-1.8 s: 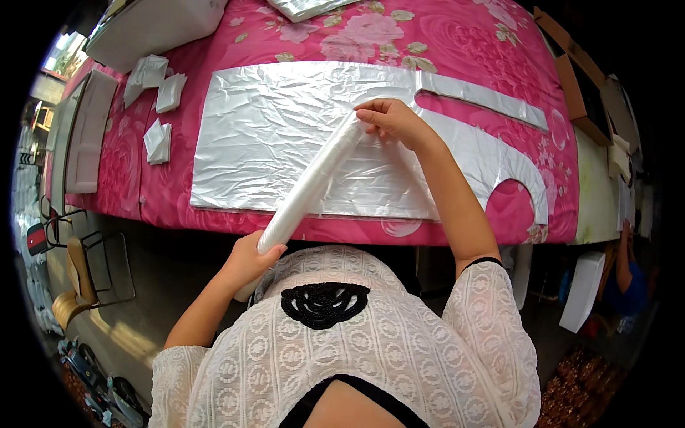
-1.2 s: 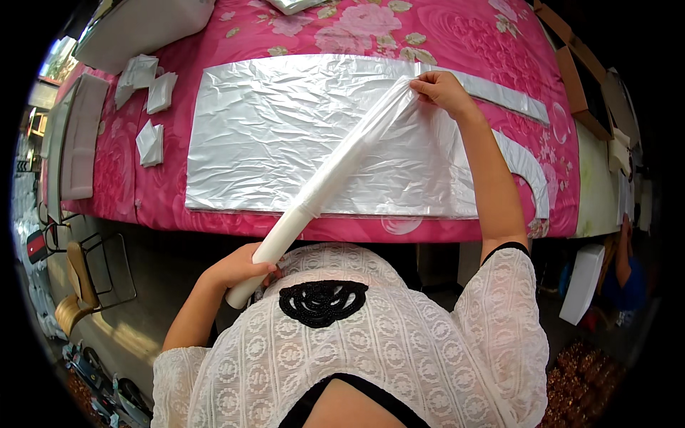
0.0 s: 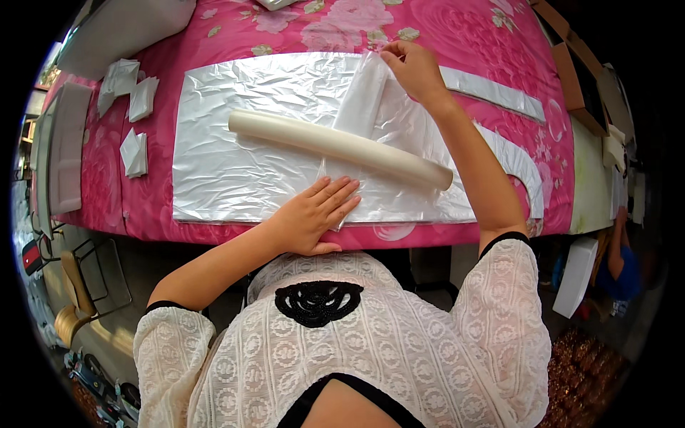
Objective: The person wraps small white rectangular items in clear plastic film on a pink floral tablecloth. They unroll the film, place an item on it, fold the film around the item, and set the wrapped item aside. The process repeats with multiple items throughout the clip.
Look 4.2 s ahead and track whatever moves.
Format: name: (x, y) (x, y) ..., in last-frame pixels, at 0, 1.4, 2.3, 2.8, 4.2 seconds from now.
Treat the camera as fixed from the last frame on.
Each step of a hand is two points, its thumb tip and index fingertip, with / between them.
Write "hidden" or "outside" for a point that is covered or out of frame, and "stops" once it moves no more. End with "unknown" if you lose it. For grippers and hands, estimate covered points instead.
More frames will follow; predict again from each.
translucent plastic apron: (353, 126) (341, 159) (339, 172) (341, 143) (329, 143)
left hand: (343, 248)/(355, 195) (335, 249)/(350, 227) (323, 196)/(336, 167) (348, 177)/(345, 132) (326, 162)/(305, 133)
right hand: (382, 53)/(383, 50) (366, 145)/(345, 126) (358, 184)/(345, 172) (348, 138)/(358, 152) (347, 146)/(354, 150)

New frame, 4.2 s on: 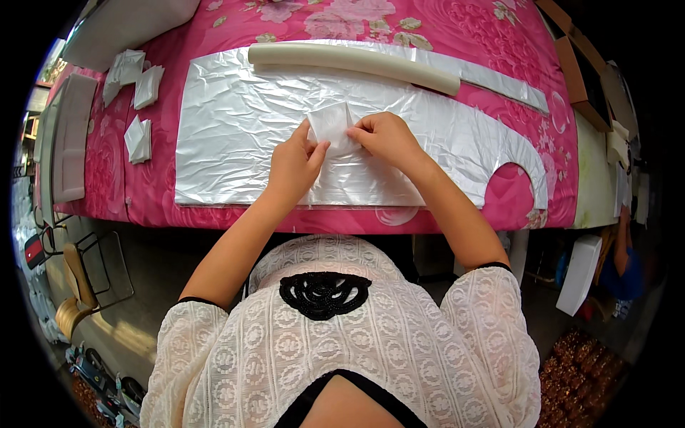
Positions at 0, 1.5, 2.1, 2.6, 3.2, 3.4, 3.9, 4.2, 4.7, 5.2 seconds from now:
white plastic tube: (359, 60) (359, 60) (359, 60) (358, 60) (376, 134) (388, 138) (403, 139) (403, 138) (392, 143) (391, 146)
translucent plastic apron: (332, 128) (324, 120) (200, 184) (138, 135) stops
translucent plastic apron: (359, 166) (359, 166) (359, 166) (359, 166) (359, 166) (410, 146) (427, 152) (344, 144) (314, 128) (307, 128)
left hand: (329, 147)/(308, 119) (292, 231)/(300, 225) (181, 187)/(178, 181) (185, 114)/(177, 91) (386, 178)/(392, 129) (399, 181)/(409, 139) (425, 197)/(428, 150) (307, 145)/(310, 148) (239, 110)/(247, 86) (371, 156)/(377, 118)
right hand: (349, 131)/(356, 136) (291, 140)/(294, 103) (262, 200)/(260, 186) (377, 83)/(380, 55) (473, 153)/(483, 134) (533, 174)/(537, 169) (463, 171)/(472, 171) (377, 230)/(390, 215) (385, 236)/(400, 237) (388, 205)/(403, 207)

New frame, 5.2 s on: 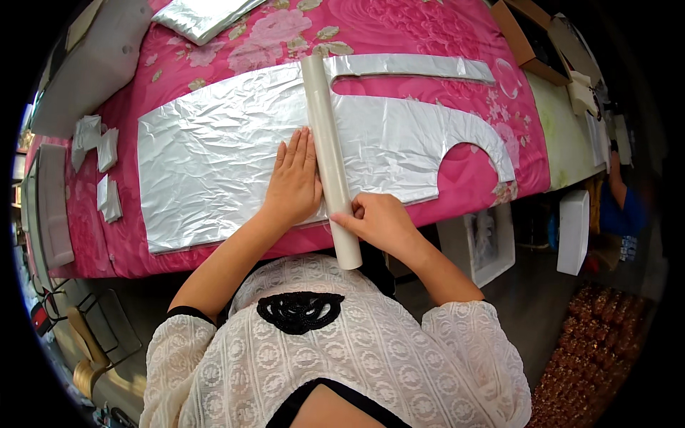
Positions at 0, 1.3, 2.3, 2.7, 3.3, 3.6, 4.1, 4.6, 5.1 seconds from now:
white plastic tube: (330, 158) (333, 154) (192, 189) (161, 194) (191, 183) (224, 179) (245, 220) (250, 227) (276, 216)
translucent plastic apron: (246, 160) (236, 147) (184, 173) (157, 175) (182, 142) (230, 138) (257, 179) (289, 146) (311, 132)
left hand: (313, 173)/(310, 135) (315, 175)/(314, 136) (133, 257)/(134, 234) (190, 268)/(158, 256) (216, 257)/(208, 231) (216, 221)/(234, 220) (239, 268)/(247, 265) (237, 278)/(244, 270) (218, 262)/(215, 237)
right hand: (336, 217)/(356, 215) (155, 215)/(154, 178) (189, 213)/(169, 199) (144, 222)/(132, 202) (154, 159)/(169, 141) (198, 178)/(213, 157) (278, 92)/(281, 98) (318, 75)/(321, 78) (344, 59)/(344, 62)

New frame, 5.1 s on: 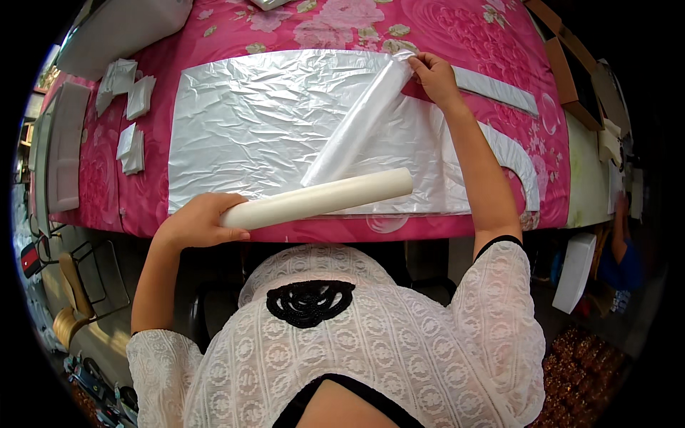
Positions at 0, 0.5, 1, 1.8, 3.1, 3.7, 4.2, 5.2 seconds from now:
white plastic tube: (316, 200) (333, 144) (357, 140) (353, 66) stops
translucent plastic apron: (356, 123) (333, 118) (331, 148) (332, 143) (328, 154) (331, 137) (334, 121) (321, 140)
left hand: (247, 237)/(247, 210) (323, 231)/(334, 181) (334, 240)/(343, 190) (344, 241)/(354, 204) (311, 163)/(311, 145) (339, 175)/(329, 131) (320, 156)/(326, 127) (308, 153)/(285, 124)
right hand: (408, 59)/(406, 62) (364, 53)/(365, 53) (363, 154)/(351, 123) (356, 74)/(338, 51) (347, 151)/(347, 157) (343, 148)/(351, 138) (356, 141)/(336, 121) (337, 145)/(344, 149)

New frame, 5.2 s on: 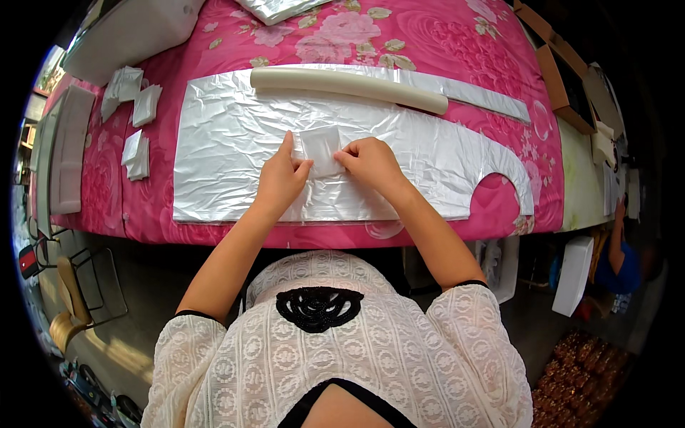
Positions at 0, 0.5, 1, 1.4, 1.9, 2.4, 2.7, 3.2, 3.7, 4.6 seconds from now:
white plastic tube: (353, 83) (353, 83) (353, 83) (353, 83) (353, 83) (353, 83) (353, 83) (362, 106) (382, 164) (388, 168)
translucent plastic apron: (322, 150) (323, 153) (331, 156) (314, 145) (215, 228) (160, 151) (142, 152) (133, 153) stops
translucent plastic apron: (353, 126) (353, 126) (353, 126) (353, 126) (353, 126) (353, 126) (353, 126) (353, 126) (402, 166) (309, 154)
left hand: (310, 163)/(287, 135) (311, 159)/(312, 124) (357, 181)/(327, 129) (280, 223)/(286, 219) (213, 227)/(206, 215) (181, 147)/(159, 132) (157, 154)/(143, 137) (231, 160)/(221, 122) (389, 202)/(398, 156) (214, 168)/(218, 169)
right hand: (337, 155)/(344, 159) (336, 158)/(345, 163) (353, 171)/(363, 164) (289, 167)/(289, 131) (231, 237)/(225, 208) (259, 224)/(253, 195) (280, 202)/(276, 172) (379, 133)/(385, 103) (488, 169)/(496, 156) (381, 235)/(402, 215)

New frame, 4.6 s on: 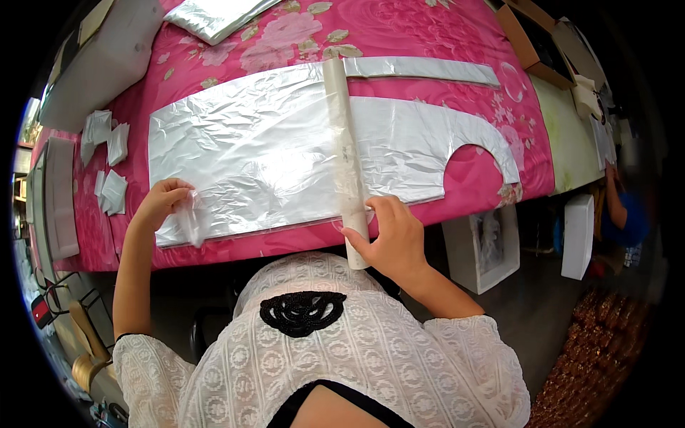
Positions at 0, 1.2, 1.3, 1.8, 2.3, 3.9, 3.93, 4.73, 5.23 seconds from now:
white plastic tube: (346, 160) (343, 160) (343, 159) (343, 159) (343, 159) (172, 207) (172, 206) (246, 168) (250, 221)
translucent plastic apron: (273, 160) (253, 155) (255, 154) (248, 149) (236, 150) (169, 157) (175, 149) (251, 131) (261, 181)
left hand: (186, 191)/(191, 191) (327, 173)/(324, 137) (328, 173)/(325, 136) (329, 179)/(324, 139) (310, 192)/(308, 151) (168, 289)/(204, 242) (166, 287)/(208, 243) (238, 209)/(251, 211) (243, 257)/(259, 264)
right hand: (348, 230)/(367, 206) (339, 60)/(332, 83) (354, 59)/(346, 66) (298, 42)/(292, 39) (217, 224)/(197, 200) (142, 178)/(155, 152) (144, 175)/(158, 149) (222, 174)/(241, 152) (294, 94)/(297, 100)

